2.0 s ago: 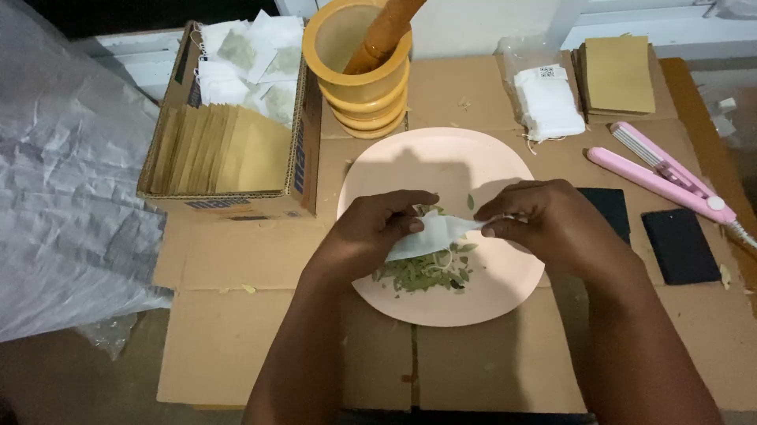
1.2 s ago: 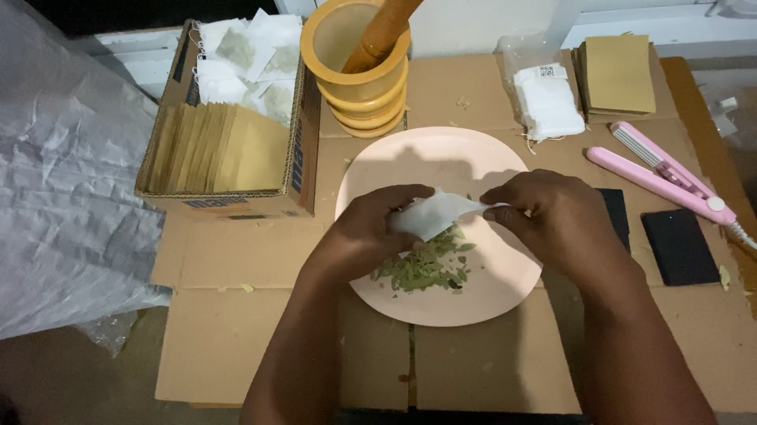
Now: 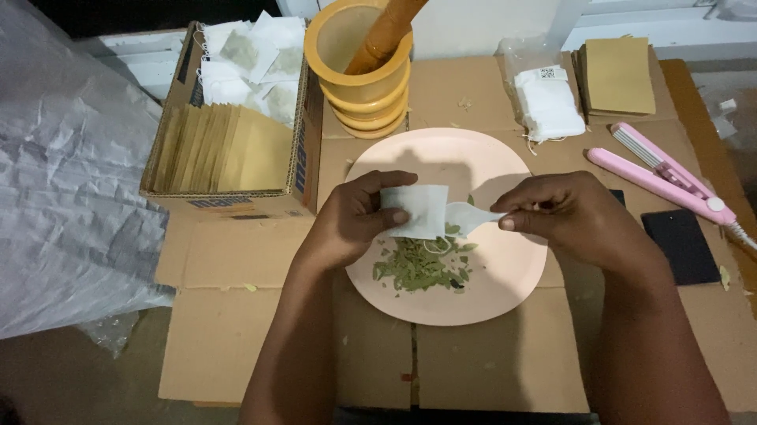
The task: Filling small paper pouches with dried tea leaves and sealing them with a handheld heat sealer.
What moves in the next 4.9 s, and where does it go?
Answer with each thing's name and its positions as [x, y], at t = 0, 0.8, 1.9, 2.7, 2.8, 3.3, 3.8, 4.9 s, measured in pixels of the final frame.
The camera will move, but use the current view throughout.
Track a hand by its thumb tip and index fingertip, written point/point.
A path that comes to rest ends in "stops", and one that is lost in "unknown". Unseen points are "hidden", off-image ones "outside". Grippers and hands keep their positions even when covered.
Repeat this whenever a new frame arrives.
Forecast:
white tea filter pouch: [416, 210] [416, 179] [443, 195] [432, 197] [432, 198] [438, 201] stops
white plastic spoon: [473, 216] [462, 247] stops
left hand: [406, 214]/[413, 180] [397, 181]/[403, 175] [427, 190]/[437, 176] [417, 194]/[423, 181] [417, 193]/[425, 181] [422, 195]/[427, 188] stops
right hand: [502, 221]/[493, 212] [474, 200]/[473, 178] [478, 192]/[474, 180] [648, 233]/[638, 226] [646, 240]/[636, 227] [622, 259]/[618, 223] [616, 256]/[620, 222] [647, 254]/[640, 241]

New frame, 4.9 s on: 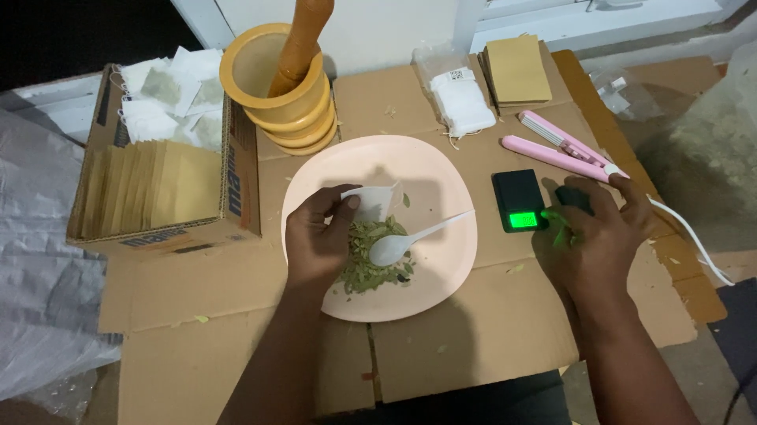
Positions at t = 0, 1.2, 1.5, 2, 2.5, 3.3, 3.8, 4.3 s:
white tea filter pouch: [371, 202] [402, 219] [468, 184] [522, 177] [515, 180] stops
left hand: [353, 199]/[359, 191] [384, 212]/[390, 201] [387, 214]/[389, 199] [374, 213]/[379, 200] [372, 212]/[378, 198] stops
right hand: [559, 221]/[549, 211] [424, 222]/[424, 197] [496, 178]/[493, 164] [545, 160]/[543, 160] [534, 165]/[537, 159] [611, 153]/[612, 136] stops

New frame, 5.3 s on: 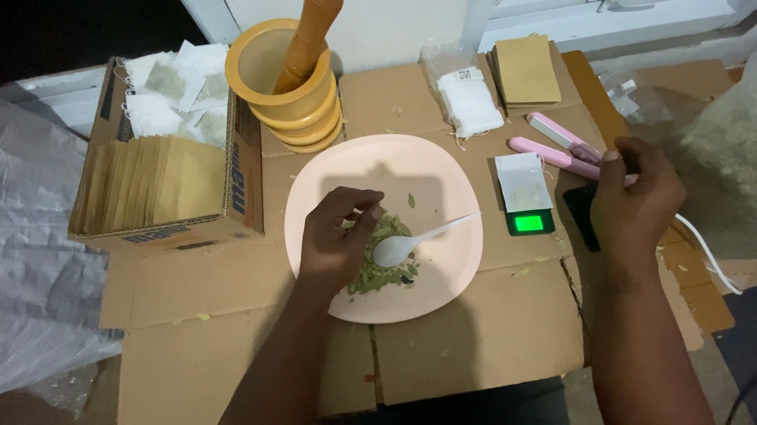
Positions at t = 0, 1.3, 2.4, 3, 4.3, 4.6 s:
white tea filter pouch: [523, 183] [522, 185] [359, 188] [363, 191] [358, 195] [360, 205]
pink handheld heat sealer: [565, 151] [565, 151] [565, 151] [565, 151] [482, 125] [394, 176]
left hand: [375, 210]/[380, 198] [374, 212]/[380, 198] [346, 186]/[351, 181] [359, 195]/[362, 193] [347, 196]/[339, 215] [350, 198]/[359, 200]
right hand: [616, 158]/[616, 142] [515, 150]/[504, 153] [394, 183]/[388, 171] [394, 184]/[386, 178] [505, 155]/[498, 104] [422, 200]/[411, 154]

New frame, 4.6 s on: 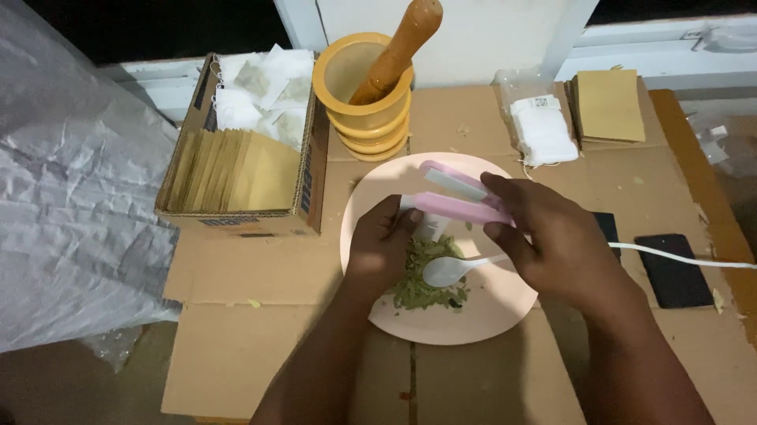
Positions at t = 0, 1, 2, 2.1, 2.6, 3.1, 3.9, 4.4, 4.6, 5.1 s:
white tea filter pouch: [426, 222] [433, 232] [433, 235] [433, 236] [436, 234] stops
pink handheld heat sealer: [467, 198] [460, 212] stops
left hand: [416, 213]/[424, 216] [423, 215]/[432, 221] [421, 217]/[434, 219] [418, 218]/[431, 223] [425, 214]/[434, 218] [426, 218]/[422, 193] [426, 221]/[422, 196] stops
right hand: [493, 227]/[487, 179] [487, 233]/[474, 196] stops

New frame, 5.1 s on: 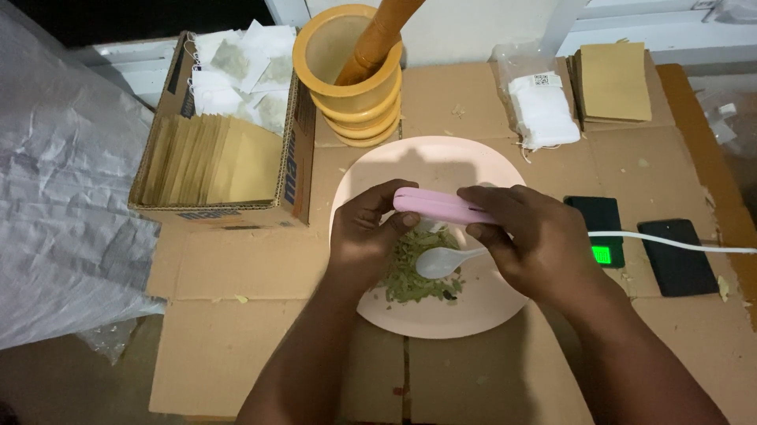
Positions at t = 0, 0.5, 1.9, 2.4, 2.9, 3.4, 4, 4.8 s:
white tea filter pouch: [431, 224] [430, 224] [430, 225] [430, 225] [431, 224] [427, 217] [419, 218] [387, 325]
pink handheld heat sealer: [453, 207] [452, 206] [453, 207] [453, 207] [453, 207] [466, 190] [624, 167] [642, 181]
left hand: [415, 214]/[416, 190] [415, 215]/[414, 188] [417, 215]/[414, 188] [415, 214]/[414, 189] [416, 216]/[413, 189] [413, 209]/[404, 171] [400, 217]/[405, 212] [356, 331]/[352, 308]
right hand: [479, 224]/[466, 191] [478, 225]/[466, 192] [480, 224]/[466, 192] [477, 226]/[466, 192] [478, 227]/[467, 191] [491, 220]/[487, 169] [636, 195]/[644, 175] [415, 316]/[397, 285]

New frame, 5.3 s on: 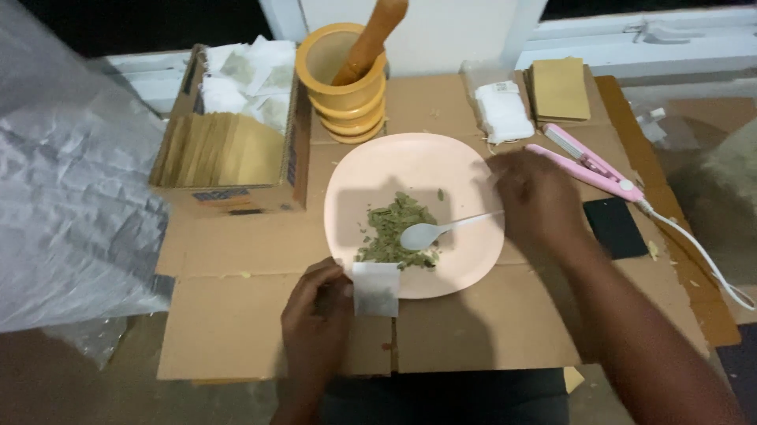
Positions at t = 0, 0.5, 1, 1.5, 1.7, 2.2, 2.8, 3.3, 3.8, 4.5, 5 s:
brown paper envelope: [559, 89] [559, 89] [559, 89] [557, 81] [558, 81] [431, 154] [418, 179] [415, 177] [414, 183] [418, 175] [412, 166]
left hand: [343, 288]/[343, 269] [392, 167]/[393, 158] [388, 156]/[392, 147] [382, 156]/[386, 146] [381, 159]/[385, 147] [410, 166]/[391, 124] [409, 177]/[404, 160] [411, 184]/[406, 160] [413, 184]/[409, 164] [424, 176]/[413, 148] [409, 173]/[411, 151]
right hand: [510, 177]/[490, 167] [565, 115]/[567, 97] [561, 117]/[557, 106] [556, 117]/[566, 95] [564, 111]/[567, 112] [471, 154]/[472, 136] [431, 182]/[438, 162] [425, 182]/[433, 162] [427, 185]/[433, 174] [440, 162]/[434, 171] [430, 154]/[430, 173]

